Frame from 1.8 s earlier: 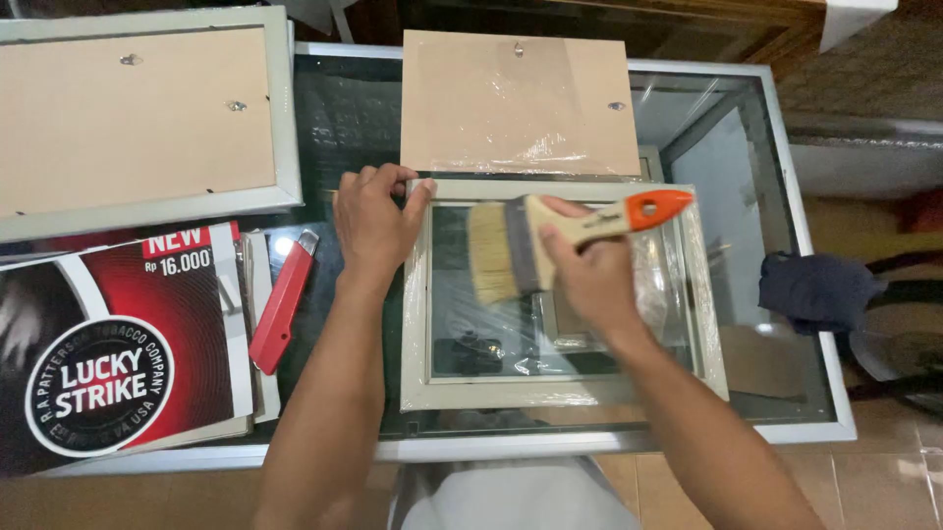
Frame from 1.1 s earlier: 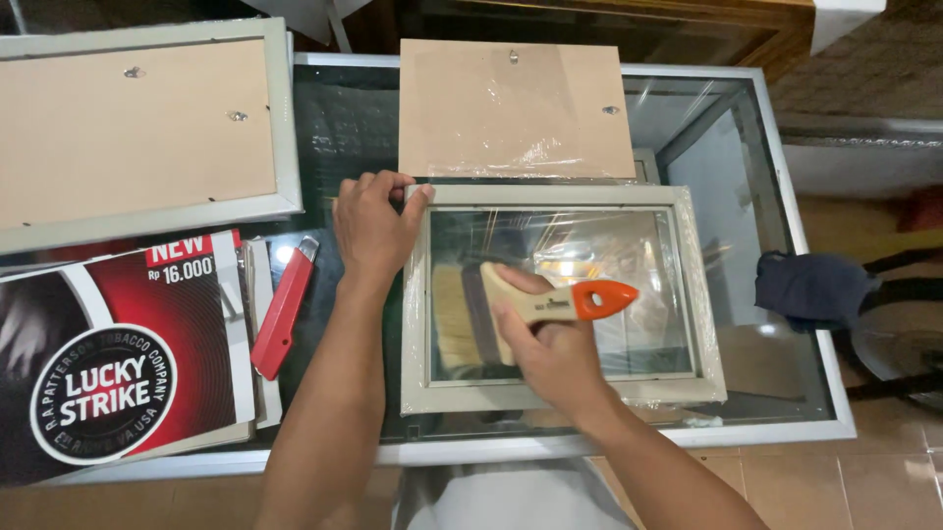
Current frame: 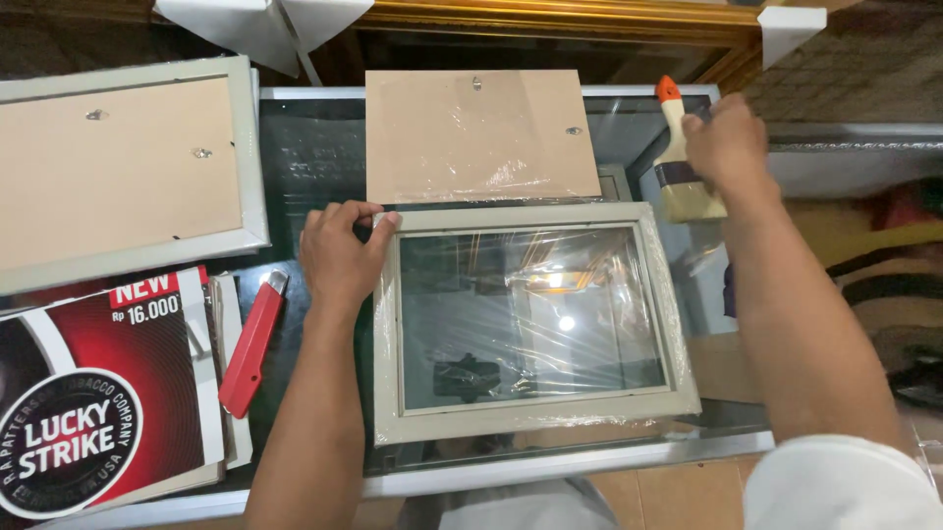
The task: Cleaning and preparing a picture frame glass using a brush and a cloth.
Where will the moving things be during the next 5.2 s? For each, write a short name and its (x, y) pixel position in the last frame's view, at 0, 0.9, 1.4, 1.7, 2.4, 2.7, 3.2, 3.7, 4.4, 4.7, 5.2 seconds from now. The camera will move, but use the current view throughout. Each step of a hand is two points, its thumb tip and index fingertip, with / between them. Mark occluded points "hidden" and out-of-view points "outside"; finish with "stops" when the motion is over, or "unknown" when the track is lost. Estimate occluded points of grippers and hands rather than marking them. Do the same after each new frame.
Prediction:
dark navy cloth: (732, 291) (624, 302) (539, 286) (551, 294) (547, 286) (573, 285) (595, 253) (426, 302) (405, 250) (407, 316) (620, 337)
left hand: (390, 218)/(376, 216) (507, 276)/(502, 238) (517, 273)/(513, 244) (527, 279)/(524, 280) (552, 308)/(528, 262) (536, 303)/(513, 234) (389, 221)/(380, 214) (392, 223)/(388, 217) (390, 221)/(389, 219) (395, 224)/(391, 221) (387, 223)/(389, 215)
right hand: (693, 123)/(717, 117) (608, 305)/(650, 266) (542, 299)/(548, 240) (568, 298)/(552, 243) (567, 295)/(555, 268) (589, 259)/(574, 237) (584, 269)/(613, 236) (427, 314)/(404, 278) (421, 276)/(412, 246) (431, 339)/(410, 312) (624, 351)/(631, 319)

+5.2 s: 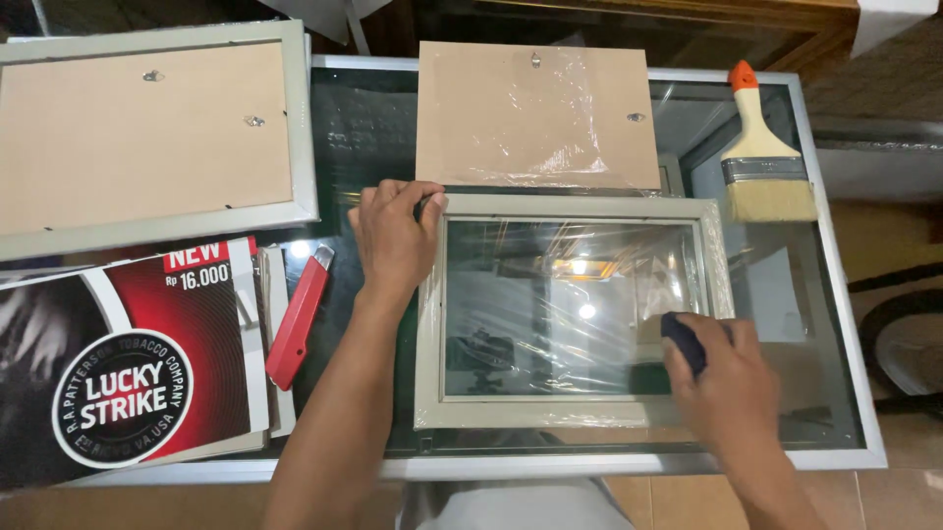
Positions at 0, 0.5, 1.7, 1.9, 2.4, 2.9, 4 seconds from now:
dark navy cloth: (684, 342) (577, 314) (469, 233) (459, 232) (466, 245) (647, 235) (497, 350)
right hand: (672, 351)/(683, 320) (572, 337)/(567, 297) (466, 258)/(460, 235) (465, 253)/(446, 230) (466, 270)/(462, 246) (649, 250)/(647, 227) (500, 381)/(484, 342)

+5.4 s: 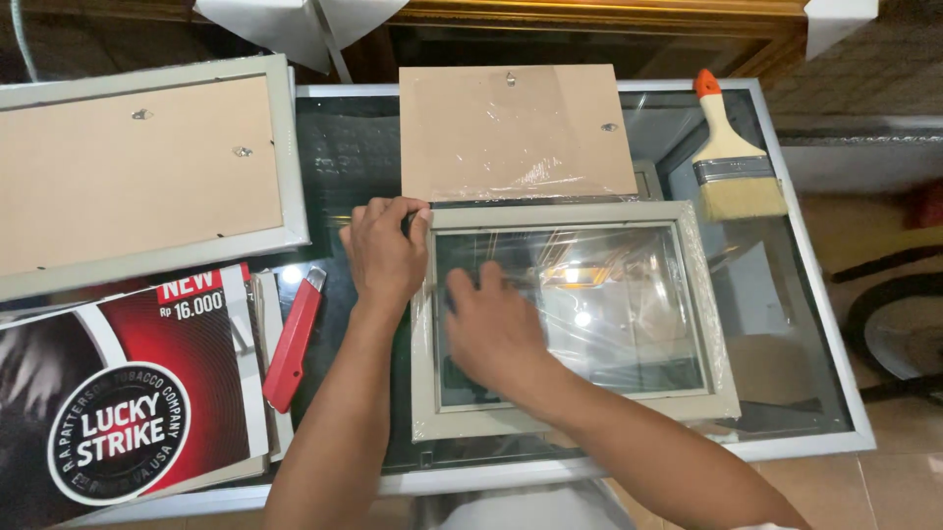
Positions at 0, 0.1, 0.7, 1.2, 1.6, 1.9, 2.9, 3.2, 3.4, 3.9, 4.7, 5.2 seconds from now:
dark navy cloth: (460, 299) (459, 292) (567, 266) (666, 259) (472, 260) (449, 288) (594, 243) (664, 251) (678, 343) (495, 360) (504, 323) (679, 308)
right hand: (455, 316)/(462, 294) (459, 310)/(466, 286) (553, 283)/(569, 262) (658, 262)/(669, 246) (467, 266)/(478, 245) (447, 305)/(445, 280) (590, 251)/(590, 238) (661, 252)/(658, 235) (685, 364)/(665, 339) (508, 384)/(494, 375) (497, 334)/(508, 319) (670, 305)/(683, 290)

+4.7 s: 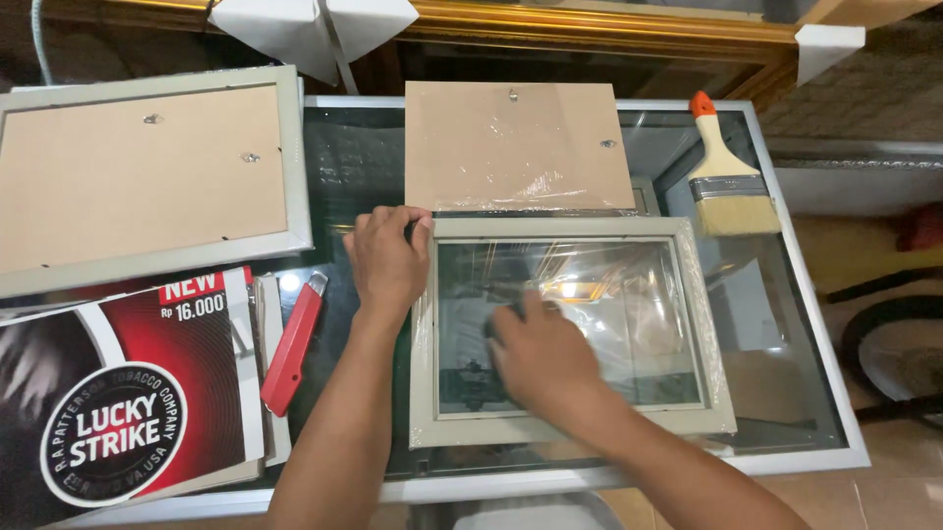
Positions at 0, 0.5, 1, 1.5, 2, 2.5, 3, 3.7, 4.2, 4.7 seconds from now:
dark navy cloth: (502, 333) (675, 322) (452, 301) (571, 277) (625, 271) (444, 255) (648, 257) (444, 259) (454, 389) (452, 275)
right hand: (495, 343)/(506, 329) (667, 319)/(679, 305) (450, 324)/(455, 293) (556, 286)/(577, 275) (620, 282)/(630, 267) (437, 276)/(446, 252) (642, 259)/(658, 248) (446, 279)/(447, 259) (462, 424)/(459, 404) (456, 292)/(456, 272)

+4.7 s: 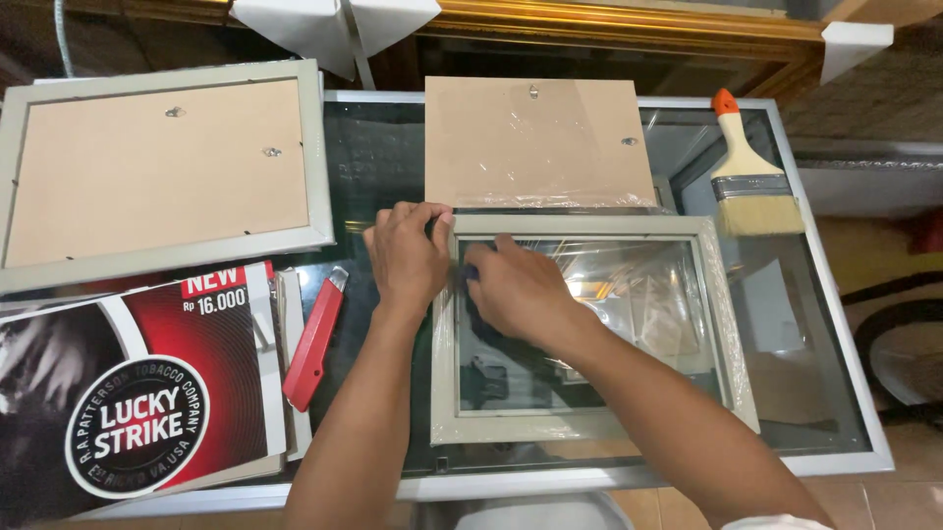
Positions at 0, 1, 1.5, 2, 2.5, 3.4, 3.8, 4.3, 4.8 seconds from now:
dark navy cloth: (474, 271) (701, 355) (508, 371) (683, 373) (470, 381) (487, 351) (673, 344) (582, 312) (533, 297)
right hand: (479, 288)/(477, 267) (718, 375)/(686, 358) (523, 389)/(503, 388) (714, 400)/(669, 373) (491, 392)/(452, 384) (514, 377)/(480, 356) (686, 361)/(663, 332) (581, 338)/(573, 303) (526, 315)/(533, 284)

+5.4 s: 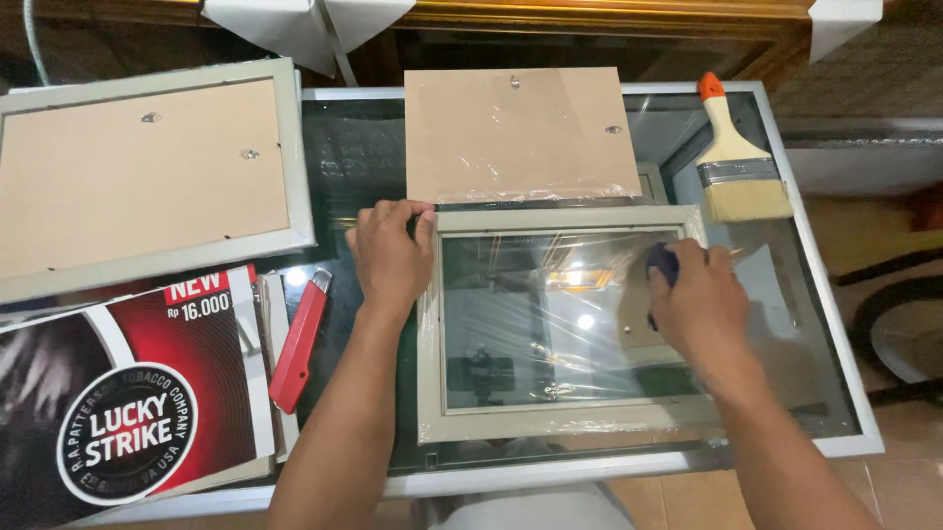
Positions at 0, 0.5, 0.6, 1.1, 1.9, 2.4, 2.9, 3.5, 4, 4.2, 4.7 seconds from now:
dark navy cloth: (663, 266) (532, 262) (625, 259) (446, 263) (496, 249) (441, 255) (464, 379) (578, 265) (689, 344) (696, 379) (468, 371)
right hand: (654, 277)/(671, 257) (533, 274)/(538, 248) (622, 268)/(631, 249) (446, 283)/(454, 255) (495, 266)/(506, 239) (445, 274)/(451, 250) (469, 403)/(458, 369) (589, 287)/(576, 253) (697, 352)/(680, 318) (746, 403)/(690, 380) (499, 383)/(461, 379)

